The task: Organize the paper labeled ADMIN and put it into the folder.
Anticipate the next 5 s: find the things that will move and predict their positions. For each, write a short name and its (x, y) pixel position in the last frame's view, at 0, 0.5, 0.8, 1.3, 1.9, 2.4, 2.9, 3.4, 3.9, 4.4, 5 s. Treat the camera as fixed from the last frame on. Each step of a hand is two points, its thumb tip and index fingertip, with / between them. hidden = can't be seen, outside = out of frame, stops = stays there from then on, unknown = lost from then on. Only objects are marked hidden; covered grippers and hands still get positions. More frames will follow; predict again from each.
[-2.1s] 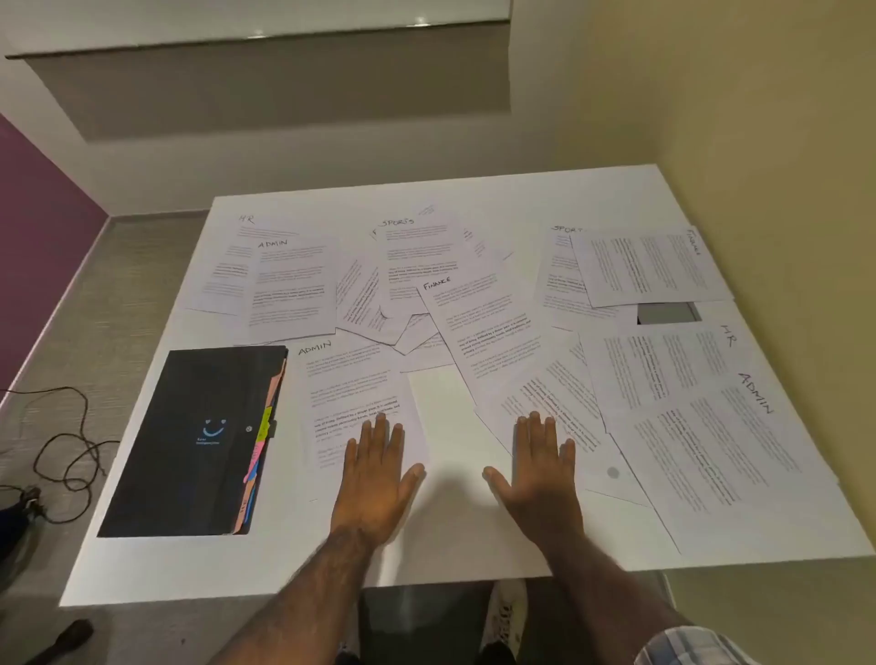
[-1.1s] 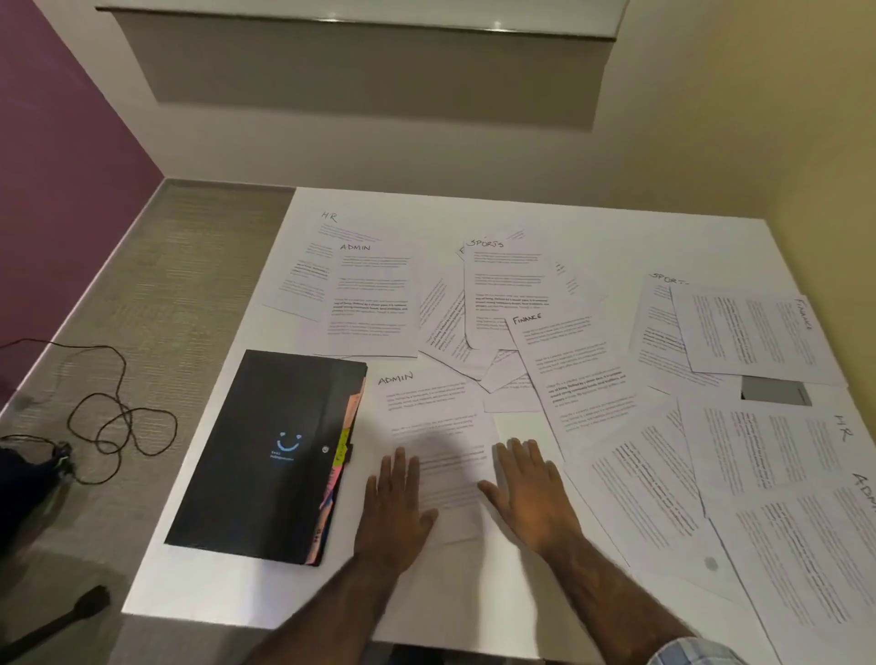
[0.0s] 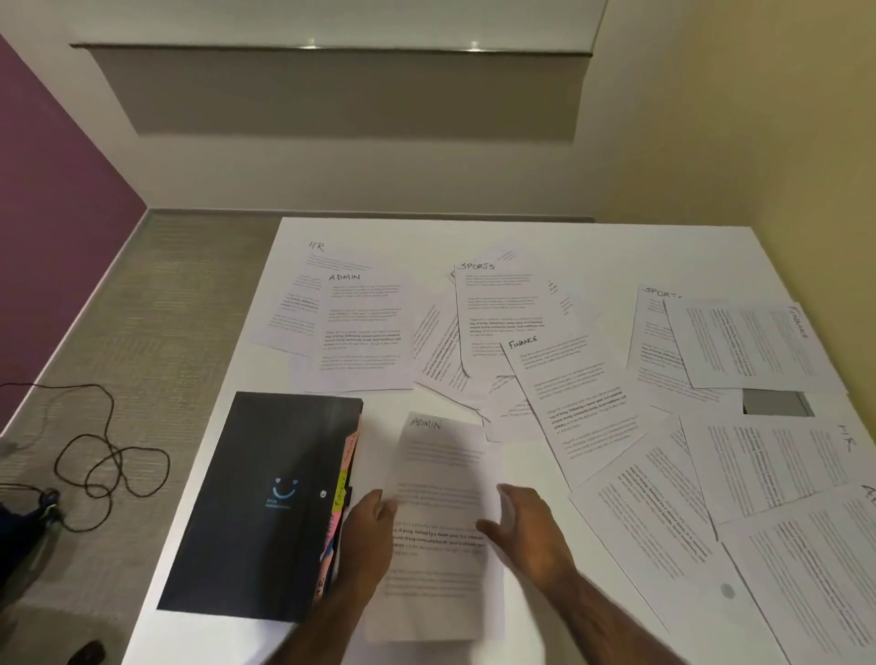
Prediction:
paper labeled ADMIN: (438, 521) (436, 485) (453, 448) (472, 418) (457, 384) (448, 386) (469, 368) (490, 430) (580, 454) (712, 485) (740, 499)
paper labeled ADMIN: (814, 583) (814, 583) (814, 583) (814, 583) (814, 583) (814, 583) (814, 583) (814, 583) (814, 583) (814, 583) (777, 573)
left hand: (392, 502)/(401, 511) (366, 431)/(373, 441) (357, 361)/(329, 355) (366, 363)/(318, 349) (338, 355)/(346, 356) (379, 421)/(403, 429) (433, 411)/(424, 391) (466, 459)/(447, 443) (540, 451)/(528, 440) (654, 473)/(650, 463) (688, 492)/(673, 485)
right hand: (471, 515)/(502, 485) (482, 480)/(477, 470) (494, 448)/(490, 433) (512, 419)/(507, 403) (499, 383)/(496, 370) (491, 393)/(486, 375) (510, 391)/(510, 377) (544, 449)/(538, 430) (636, 457)/(623, 449) (834, 547)/(813, 564) (863, 615)/outside

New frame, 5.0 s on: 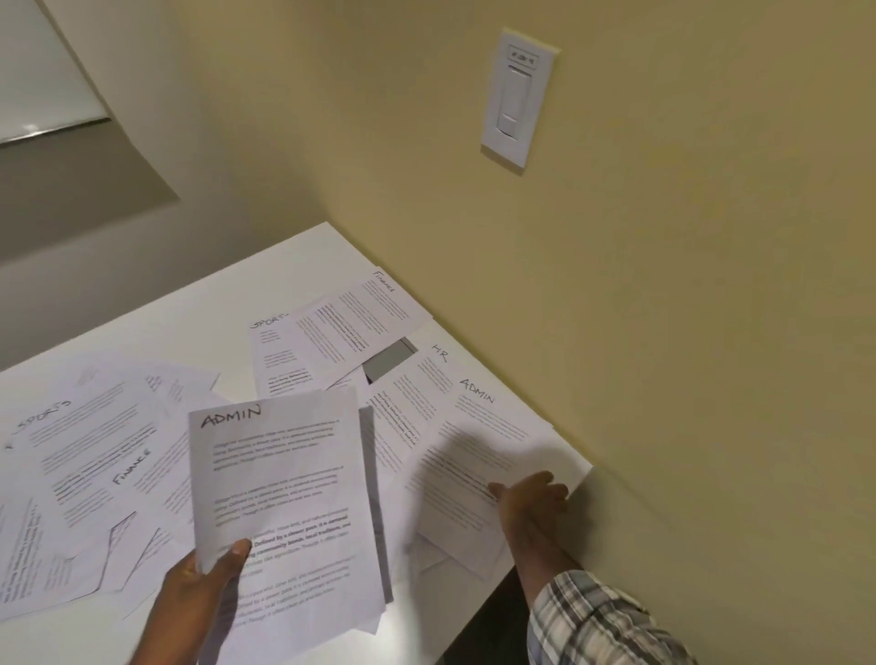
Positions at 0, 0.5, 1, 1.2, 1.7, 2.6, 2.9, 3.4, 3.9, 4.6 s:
paper labeled ADMIN: (285, 521) (285, 518) (250, 522) (216, 534) hidden hidden hidden hidden hidden hidden
paper labeled ADMIN: (472, 473) (461, 464) (426, 415) (326, 460) (276, 512) (202, 601) (133, 632) (132, 622) (120, 638) (180, 573)
paper labeled HR: (342, 500) (342, 500) (342, 500) (342, 500) (342, 500) (342, 500) (342, 500) (333, 546) (341, 552) (341, 552)
paper labeled HR: (411, 404) (411, 404) (411, 404) (411, 404) (411, 404) (411, 404) (411, 404) (411, 404) (411, 404) (446, 417)
left hand: (250, 547)/(245, 546) (249, 535)/(246, 539) (217, 542)/(223, 524) (212, 537)/(227, 527) (125, 536)/(186, 532) outside outside outside/(20, 646) outside/(24, 653) (118, 585)/(119, 571)
right hand: (486, 483)/(547, 482) (508, 487)/(527, 478) (475, 435)/(475, 445) (387, 456)/(389, 458) (312, 499)/(302, 487) (193, 626)/(180, 631) (197, 601)/(224, 576) outside/(292, 625) (333, 546)/(361, 492) (346, 462)/(377, 419)

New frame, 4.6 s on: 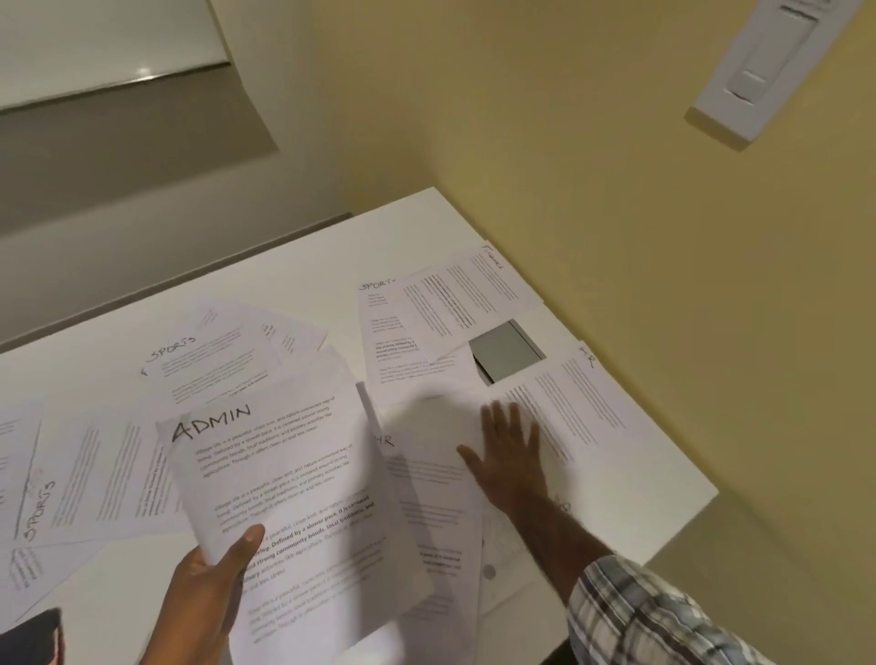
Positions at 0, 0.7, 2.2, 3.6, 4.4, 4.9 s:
paper labeled ADMIN: (294, 521) (306, 477) (389, 386) (370, 406) (373, 414) (385, 401)
paper labeled ADMIN: hidden hidden hidden outside outside (84, 468)
paper labeled SPORTS: (212, 367) (212, 367) (300, 325) stops
paper labeled SPORTS: hidden hidden (232, 454) (226, 426) (194, 576) (195, 620)
left hand: (264, 530)/(264, 516) (270, 487)/(259, 489) (280, 415)/(275, 423) (259, 482)/(263, 479) (236, 631)/(230, 658) (248, 438)/(195, 451)
right hand: (465, 443)/(491, 403) (378, 352)/(386, 360) (419, 383)/(423, 372) (407, 400)/(405, 394) (411, 409)/(409, 399) (426, 398)/(426, 387)

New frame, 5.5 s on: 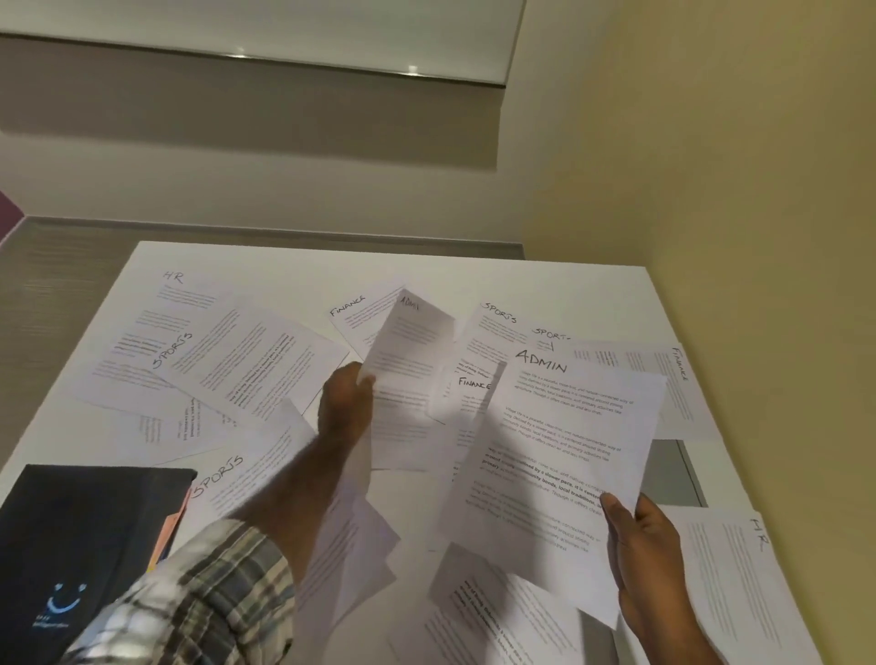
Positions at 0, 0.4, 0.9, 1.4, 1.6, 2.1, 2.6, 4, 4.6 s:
paper labeled ADMIN: (550, 473) (553, 434) (412, 471) (330, 507) (333, 502) (299, 522) (304, 552) (285, 576) outside
paper labeled ADMIN: (408, 381) (359, 317) outside hidden hidden hidden hidden hidden hidden
black folder with smiley: (82, 562) (82, 562) (82, 562) (82, 562) (82, 562) (82, 562) (82, 562) (82, 562) (60, 600)
left hand: (368, 378)/(367, 383) (326, 301)/(339, 301) (277, 453)/(309, 437) (224, 484)/(246, 464) (185, 478)/(224, 471) (199, 519)/(216, 483) (222, 564)/(218, 534) (198, 575)/(227, 559) outside/(22, 651)
right hand: (605, 499)/(601, 479) (601, 461)/(600, 439) (490, 484)/(479, 457) (409, 520)/(417, 510) (421, 523)/(409, 504) (388, 541)/(390, 497) (368, 583)/(363, 556) (359, 605)/(349, 586) outside

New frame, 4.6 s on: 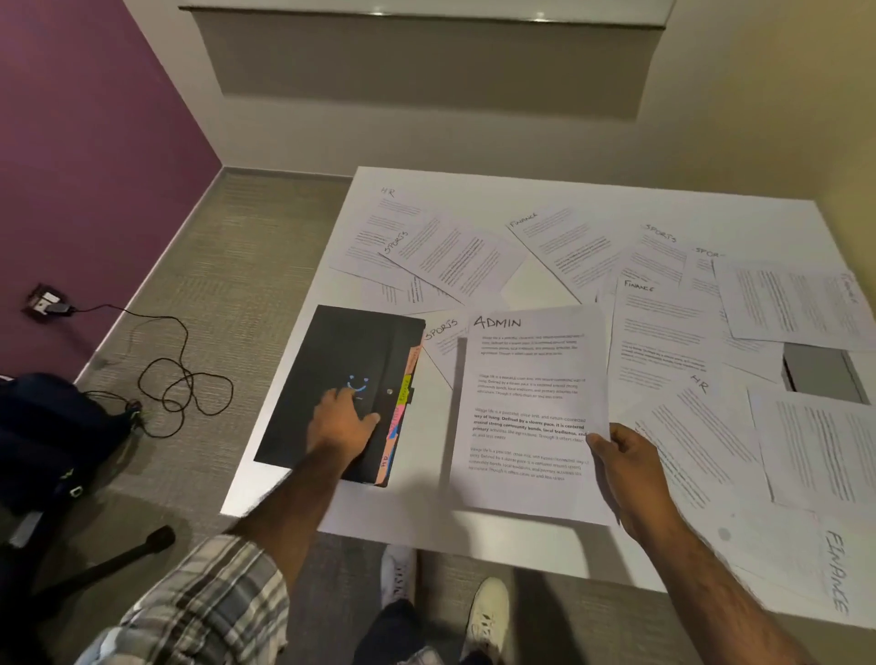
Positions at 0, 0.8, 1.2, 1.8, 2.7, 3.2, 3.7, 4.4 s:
paper labeled ADMIN: (531, 411) (492, 411) (494, 407) (496, 412) (504, 421) (497, 419) stops
left hand: (377, 414)/(353, 397) (383, 438)/(360, 395) (385, 441)/(367, 398) (394, 442)/(363, 402) (401, 405)/(374, 385) (395, 396)/(387, 372) (398, 401)/(388, 385) (395, 392)/(387, 380)
right hand: (592, 436)/(581, 436) (541, 442)/(533, 443) (543, 439)/(534, 437) (546, 445)/(537, 443) (553, 456)/(545, 452) (548, 453)/(540, 452) stops

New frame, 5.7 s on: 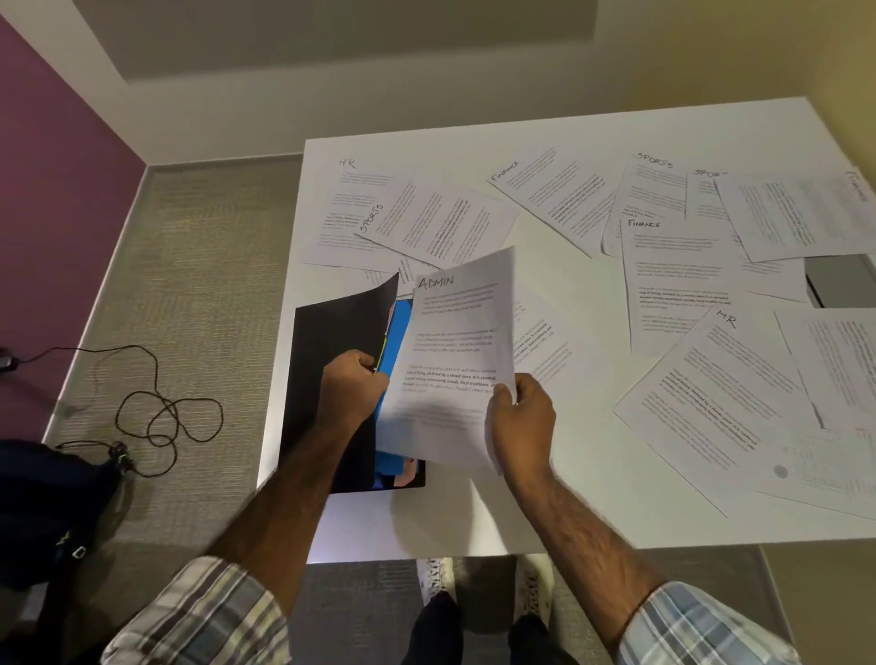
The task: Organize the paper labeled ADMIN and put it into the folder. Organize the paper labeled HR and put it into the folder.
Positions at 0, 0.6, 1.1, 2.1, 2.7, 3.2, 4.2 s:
paper labeled ADMIN: (449, 363) (413, 386) hidden hidden hidden hidden hidden
paper labeled HR: (712, 409) (712, 409) (712, 409) (712, 409) (712, 409) (727, 408) (720, 333)
black folder with smiley: (349, 391) (361, 395) (367, 394) (366, 401) (359, 376) stops
left hand: (382, 375)/(372, 370) (396, 374)/(383, 365) (397, 368)/(386, 355) (430, 389)/(414, 377) (539, 380)/(514, 333) (707, 396)/(675, 365) (695, 305)/(704, 307)
right hand: (508, 384)/(497, 383) (425, 385)/(425, 382) (402, 387)/(409, 387) (485, 419)/(478, 431) (646, 409)/(675, 392) (746, 416)/(786, 386) (789, 361)/(789, 366)

